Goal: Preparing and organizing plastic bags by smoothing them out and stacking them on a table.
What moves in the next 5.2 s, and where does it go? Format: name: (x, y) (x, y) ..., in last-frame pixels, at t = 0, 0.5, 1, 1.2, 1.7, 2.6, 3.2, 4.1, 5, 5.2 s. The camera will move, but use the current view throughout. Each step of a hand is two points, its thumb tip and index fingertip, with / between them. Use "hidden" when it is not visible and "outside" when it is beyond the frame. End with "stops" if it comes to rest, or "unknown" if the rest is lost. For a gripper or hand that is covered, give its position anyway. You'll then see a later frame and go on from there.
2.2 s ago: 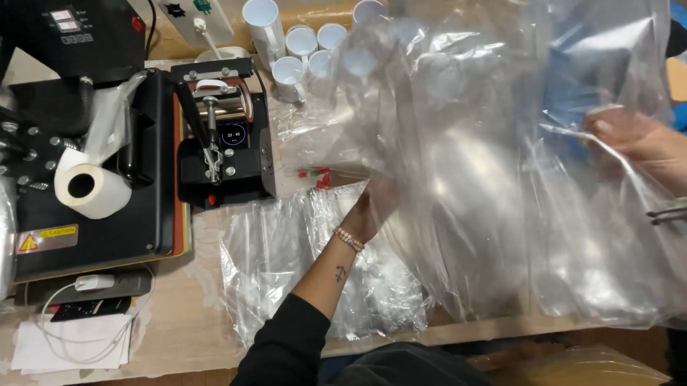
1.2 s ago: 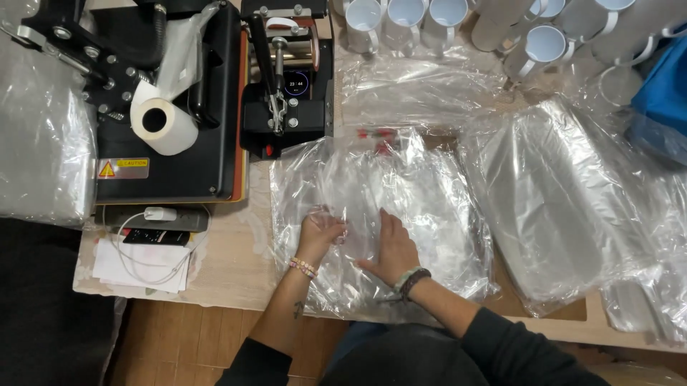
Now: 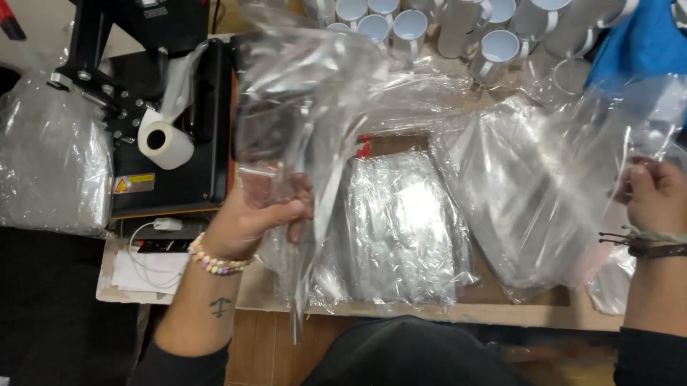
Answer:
clear plastic bag: (440, 172) (440, 165) (367, 239) (363, 239) (360, 236) (365, 234) (355, 233) stops
left hand: (305, 206)/(309, 195) (309, 164)/(309, 133) (308, 235)/(304, 229) (293, 239)/(291, 231) (286, 246)/(259, 229) (347, 259)/(338, 235) (315, 249)/(297, 227) (328, 229)/(305, 210) (533, 215)/(518, 204) (560, 196)/(526, 194)
right hand: (638, 167)/(634, 170) outside (431, 225)/(432, 230) (441, 227)/(440, 231) (447, 218)/(447, 230) (453, 215)/(460, 227) (439, 208)/(447, 194) (420, 192)/(436, 168) (588, 213)/(623, 187) (601, 200)/(615, 192)

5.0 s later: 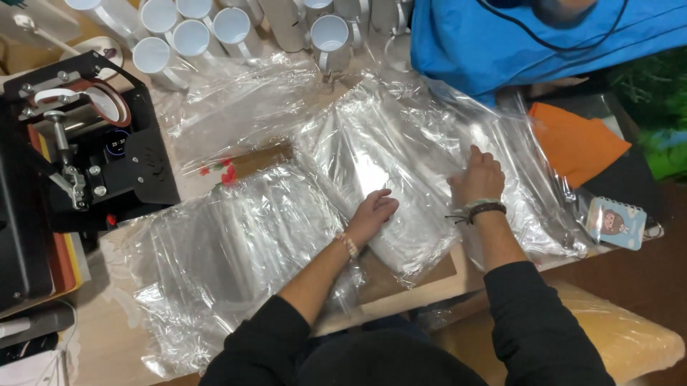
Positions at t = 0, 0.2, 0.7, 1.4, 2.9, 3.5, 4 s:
clear plastic bag: (413, 172) (419, 174) (385, 208) (197, 285) (228, 280) (206, 291) outside
left hand: (397, 202)/(388, 190) (417, 176)/(397, 177) (332, 211)/(366, 195) (184, 306)/(173, 315) (119, 310)/(112, 285) (81, 320)/(64, 289) outside
right hand: (453, 181)/(474, 149) (457, 168)/(465, 158) (427, 236)/(431, 254) (263, 257)/(226, 251) (271, 312)/(252, 241) (324, 227)/(310, 227) (302, 214)/(300, 213)

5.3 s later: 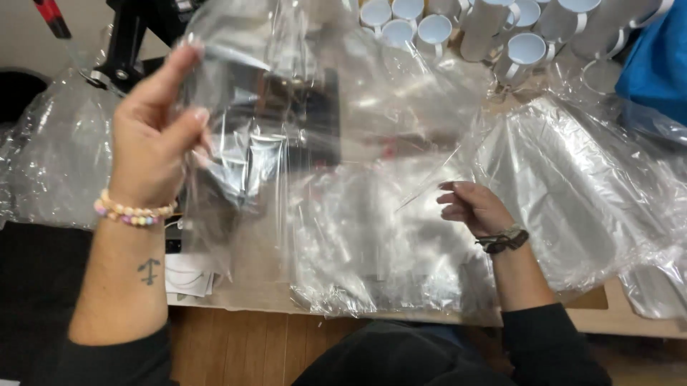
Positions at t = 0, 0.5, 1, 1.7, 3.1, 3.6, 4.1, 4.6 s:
clear plastic bag: (327, 150) (388, 237) (383, 231) (400, 225) stops
thick bundle of plastic bags: (564, 195) (564, 195) (564, 195) (564, 195) (564, 195) (564, 195) (547, 195) (535, 198)
left hand: (210, 113)/(194, 49) (301, 251)/(296, 221) (350, 234)/(352, 216) (346, 208)/(325, 186) (395, 230)/(374, 208) (486, 215)/(480, 219) (472, 219)/(465, 221) (473, 218)/(465, 218)
right hand: (454, 186)/(440, 187) (483, 257)/(483, 257) (444, 237)/(452, 215) (433, 198)/(457, 173) (472, 226)/(474, 213) (614, 218)/(644, 198) (613, 208)/(627, 212) (580, 209)/(577, 208)

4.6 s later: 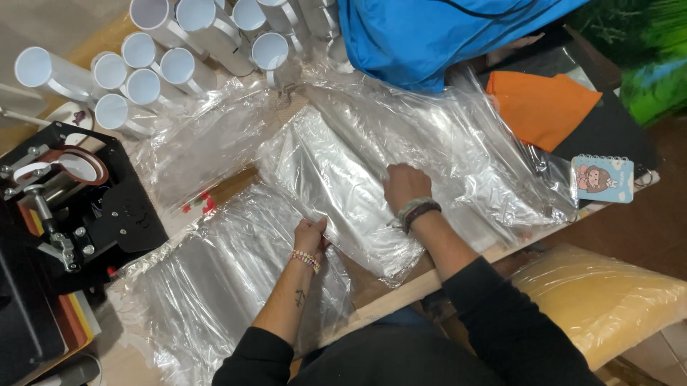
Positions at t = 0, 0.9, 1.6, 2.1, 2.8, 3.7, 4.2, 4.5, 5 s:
thick bundle of plastic bags: (343, 193) (308, 229) (96, 352) (178, 323) (199, 319) (168, 245) (211, 155) (201, 152) (205, 160)
clear plastic bag: hidden hidden (362, 173) (362, 173) (362, 173) (362, 173) (362, 173) (362, 173) (352, 184)
left hand: (323, 220)/(320, 222) (277, 255)/(259, 248) (71, 370)/(64, 349) (148, 351)/(141, 328) (164, 338)/(159, 323) (208, 274)/(201, 266) (233, 184)/(231, 180) (224, 178)/(239, 177) (291, 229)/(299, 231)
right hand: (386, 183)/(389, 179) (382, 237)/(376, 225) (274, 262)/(268, 249) (221, 316)/(231, 296) (237, 306)/(253, 286) (186, 198)/(185, 191) (198, 115)/(189, 115) (196, 175)/(181, 160) (358, 215)/(363, 212)

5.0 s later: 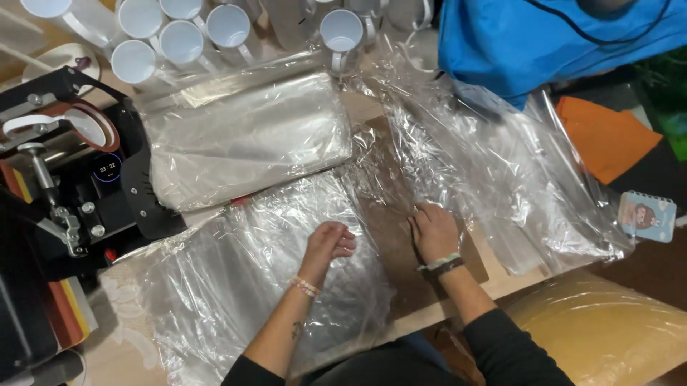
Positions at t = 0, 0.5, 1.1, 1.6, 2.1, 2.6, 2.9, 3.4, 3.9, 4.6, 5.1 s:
clear plastic bag: (392, 182) (411, 221) (308, 271) (284, 276) (285, 274) (280, 277) (276, 278) (275, 283) (273, 287) stops
left hand: (341, 226)/(345, 228) (383, 220)/(363, 230) (200, 289)/(208, 294) (198, 361)/(195, 356) (194, 369)/(193, 364) (187, 358)/(187, 356) (196, 359)/(190, 354) (186, 346)/(167, 317) (189, 339)/(163, 318) (259, 300)/(231, 278) (222, 316)/(186, 301)
right hand: (409, 217)/(414, 215) (470, 237)/(462, 237) (400, 259)/(411, 240) (340, 266)/(343, 268) (346, 274)/(357, 239) (355, 243)/(358, 242) (360, 237)/(362, 238) (354, 244)/(359, 243) (349, 246)/(359, 241) (297, 281)/(296, 243) (373, 228)/(392, 195)

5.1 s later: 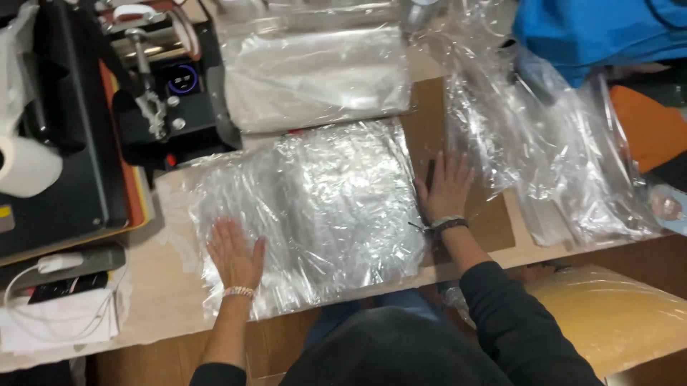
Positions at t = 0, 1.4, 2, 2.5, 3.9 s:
clear plastic bag: (483, 129) (416, 160) (349, 205) (310, 214) (313, 227)
left hand: (263, 239)/(231, 220) (325, 173)/(340, 176) (281, 218)/(309, 228) (230, 259)/(221, 235) (208, 211)/(206, 212)
right hand: (416, 182)/(440, 153) (415, 209)/(422, 179) (357, 189)/(337, 186) (372, 163)/(369, 161) (403, 140)/(388, 159)

